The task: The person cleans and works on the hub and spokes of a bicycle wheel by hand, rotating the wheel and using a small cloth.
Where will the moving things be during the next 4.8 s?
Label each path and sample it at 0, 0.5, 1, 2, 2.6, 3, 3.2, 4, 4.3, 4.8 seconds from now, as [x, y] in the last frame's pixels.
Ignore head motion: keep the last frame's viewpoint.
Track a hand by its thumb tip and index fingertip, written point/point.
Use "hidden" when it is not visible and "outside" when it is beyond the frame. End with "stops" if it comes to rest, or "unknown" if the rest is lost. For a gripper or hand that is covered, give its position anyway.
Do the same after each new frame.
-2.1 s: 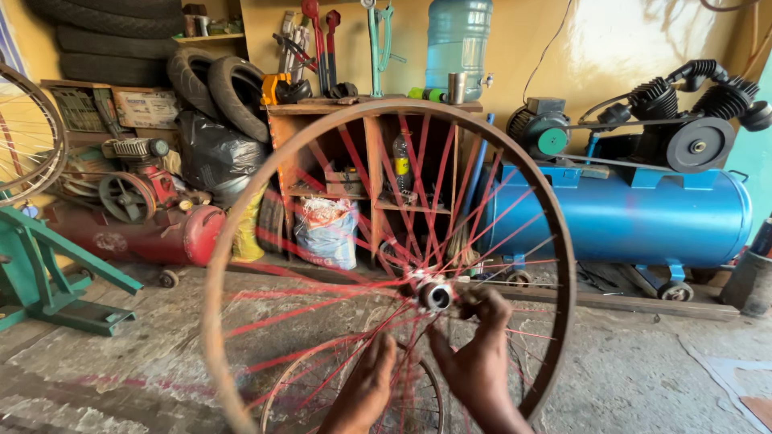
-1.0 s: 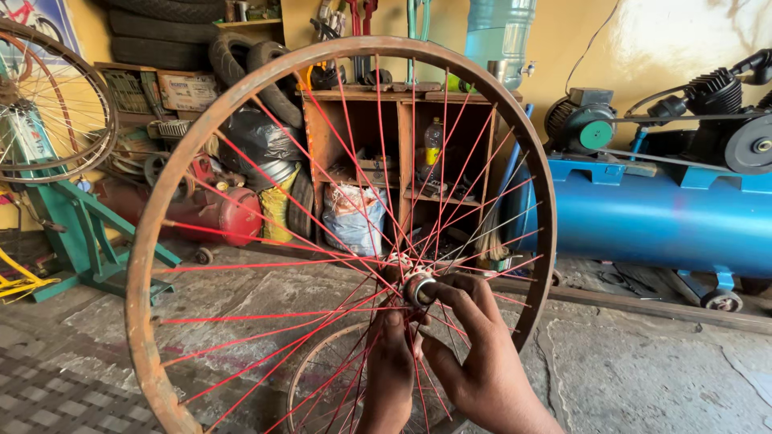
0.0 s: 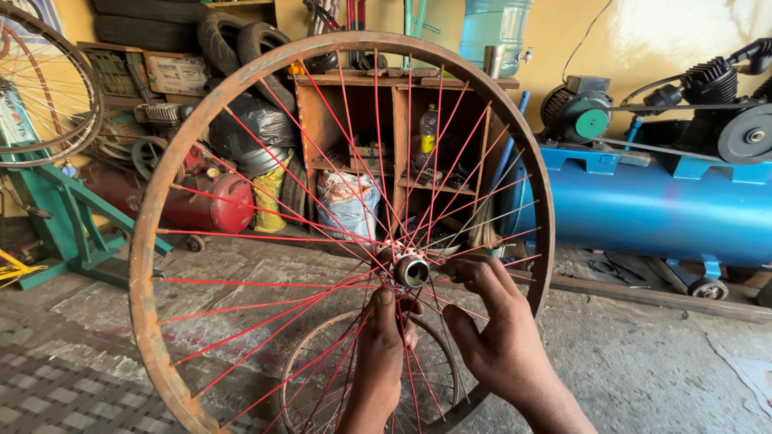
rusty bicycle wheel with red spokes: [368, 251] [366, 251] [362, 251] [385, 264] [452, 231] [408, 242] [387, 254] [361, 256] [362, 261] [376, 265]
left hand: [383, 289]/[415, 313] [394, 289]/[413, 293] [388, 289]/[411, 299] [437, 313]/[448, 308] [403, 317]/[388, 290] [412, 337]/[385, 281] [407, 333]/[383, 279] [415, 316]/[383, 272] [409, 318]/[381, 283] [415, 322]/[390, 311]
right hand: [449, 309]/[450, 267] [442, 324]/[429, 274] [426, 338]/[425, 276] [406, 298]/[495, 240] [438, 293]/[498, 226] [416, 316]/[415, 248] [404, 334]/[403, 248] [427, 353]/[411, 270] [450, 344]/[406, 305] [493, 265]/[407, 281]

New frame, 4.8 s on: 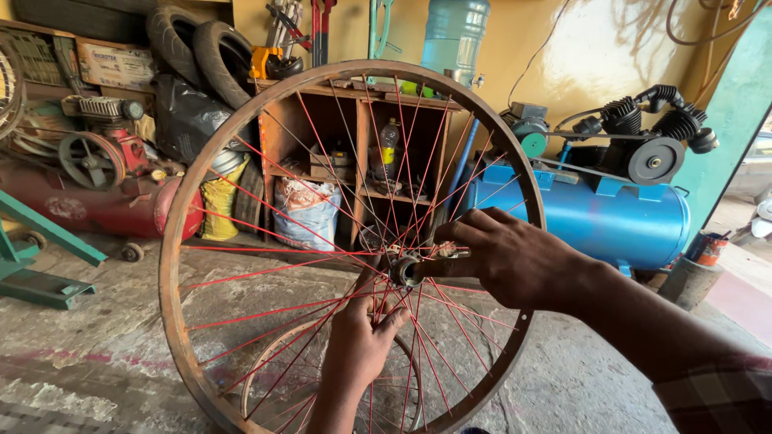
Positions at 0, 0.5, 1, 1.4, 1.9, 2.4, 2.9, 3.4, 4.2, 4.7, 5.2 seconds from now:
rusty bicycle wheel with red spokes: [372, 259] [369, 256] [359, 252] [369, 261] [359, 256] [360, 257] [395, 248] [392, 245] [362, 248] stops
left hand: [409, 311]/[384, 302] [408, 309]/[383, 281] [409, 298]/[386, 277] [414, 302]/[386, 273] [411, 296]/[375, 263] [409, 312]/[389, 284] [474, 365]/[441, 312] [405, 299]/[358, 266] [416, 297]/[394, 282] [418, 301]/[390, 280] [418, 302]/[383, 278]
right hand: [488, 255]/[410, 271] [475, 310]/[415, 272] [434, 308]/[439, 254] [425, 316]/[448, 245] [429, 300]/[450, 248] [378, 292]/[467, 213] [404, 285]/[452, 185] [433, 291]/[404, 200] [448, 313]/[414, 255] [475, 287]/[426, 262] [437, 328]/[414, 266]

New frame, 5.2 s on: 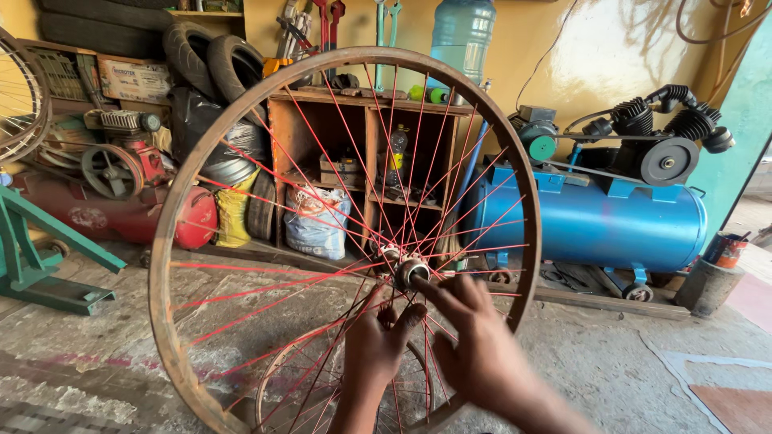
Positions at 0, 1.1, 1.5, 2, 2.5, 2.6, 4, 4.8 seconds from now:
rusty bicycle wheel with red spokes: [368, 258] [361, 275] [391, 292] [393, 294] [368, 277] [373, 270] [369, 255] [409, 261]
left hand: [424, 310]/[389, 286] [421, 323]/[398, 322] [428, 335]/[402, 308] [428, 332]/[411, 318] [429, 325]/[406, 323] [430, 319]/[411, 332] [435, 298]/[414, 328] [375, 274]/[416, 297]
right hand: [442, 337]/[418, 274] [511, 375]/[500, 340] outside outside [537, 340]/[538, 324] [511, 310]/[508, 291] [491, 292]/[449, 264] [469, 324]/[471, 285]

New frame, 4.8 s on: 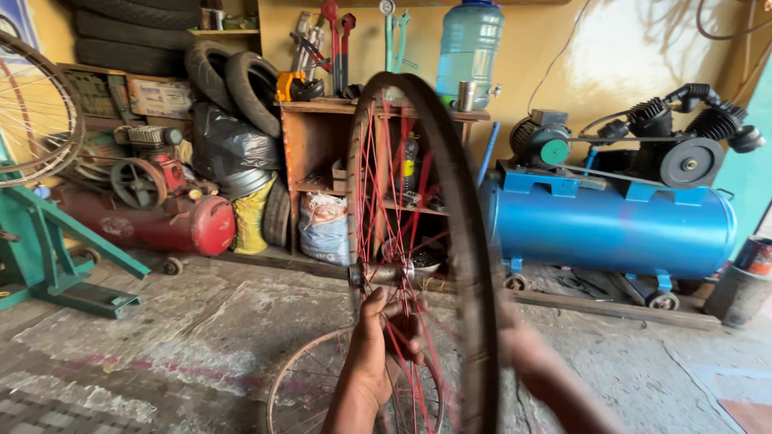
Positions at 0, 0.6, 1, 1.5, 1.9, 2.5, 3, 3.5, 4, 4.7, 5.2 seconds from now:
rusty bicycle wheel with red spokes: [413, 271] [390, 269] [413, 263] [383, 268] [383, 269] [406, 286] [403, 280] [389, 262] [392, 266] [383, 267] [382, 266]
left hand: [379, 284]/[420, 306] [304, 309]/[331, 310] [339, 304]/[341, 303] [419, 316]/[407, 299] [420, 305]/[414, 307] [434, 311]/[425, 304] [433, 308]/[423, 303] [441, 306]/[430, 316] [431, 307]/[422, 279] [436, 303]/[423, 290] [427, 305]/[392, 287]
right hand: [474, 332]/[477, 293] [427, 298]/[476, 266] [416, 296]/[463, 254] [434, 306]/[463, 259] [531, 389]/[525, 364] outside outside [526, 295]/[526, 272] [437, 309]/[435, 270] [453, 310]/[419, 271] [472, 274]/[437, 238]

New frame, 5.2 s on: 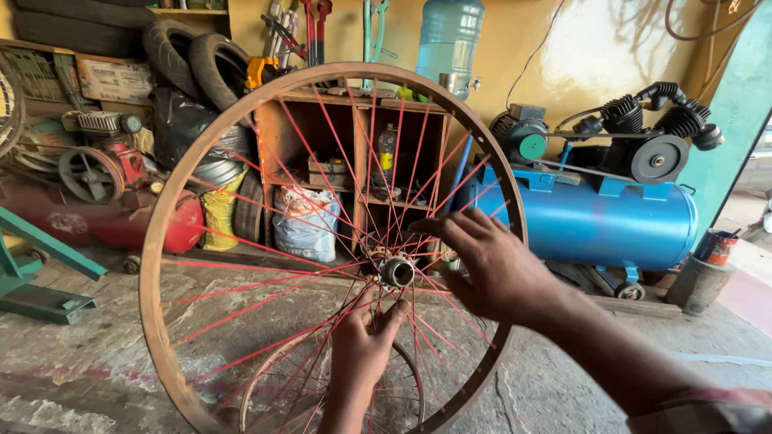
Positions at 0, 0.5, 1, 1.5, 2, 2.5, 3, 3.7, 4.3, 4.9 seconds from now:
rusty bicycle wheel with red spokes: [357, 263] [369, 276] [386, 247] [370, 253] [338, 251] [344, 253] [346, 256] [349, 260] [353, 274] [378, 302]
left hand: [405, 303]/[367, 285] [392, 322]/[370, 304] [412, 309]/[371, 279] [410, 326]/[369, 292] [387, 303]/[360, 276] [392, 304]/[367, 283] [396, 306]/[363, 284] [398, 313]/[360, 291] [408, 325]/[383, 314] [413, 345]/[383, 325]
right hand: [452, 270]/[416, 232] [414, 337]/[395, 254] [410, 300]/[424, 217] [405, 295]/[465, 225] [425, 308]/[399, 246] [443, 301]/[393, 258] [456, 286]/[411, 268] [462, 276]/[412, 278] [518, 404]/[506, 382] outside

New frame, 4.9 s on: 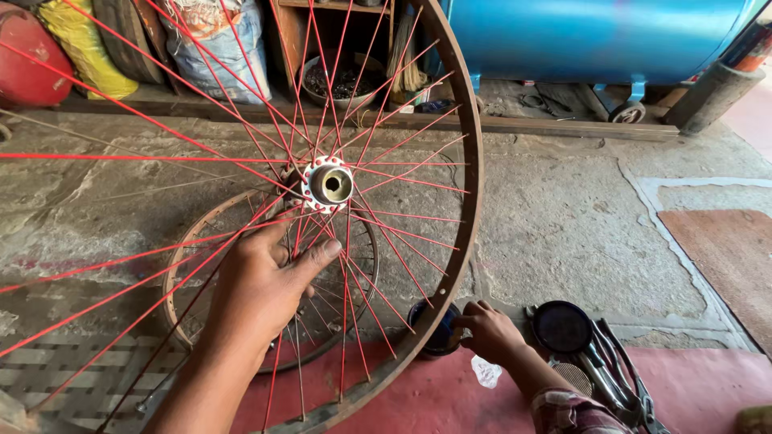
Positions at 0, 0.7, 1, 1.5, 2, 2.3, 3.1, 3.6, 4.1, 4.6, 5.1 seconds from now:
rusty bicycle wheel with red spokes: [280, 181] [250, 162] [241, 159] [235, 173] [263, 172] [273, 172] [246, 183] [200, 149] [180, 117] [207, 183] [231, 179]
left hand: [342, 245]/[300, 212] [330, 233]/[283, 201] [332, 240]/[288, 201] [331, 263]/[279, 207] [330, 271]/[281, 210] [328, 270]/[276, 211] [321, 278]/[289, 204] [325, 262]/[288, 183] [323, 225]/[286, 203] [384, 374]/[335, 326] [331, 301]/[268, 204]
right hand: [463, 346]/[451, 325] [515, 238]/[507, 223] [465, 178]/[426, 126] [420, 216]/[298, 191] [431, 166]/[326, 170] [376, 274]/[260, 197] [431, 143]/[223, 231] [391, 232]/[241, 175] [243, 261]/[370, 11] [293, 254]/[288, 21] [272, 236]/[87, 145]

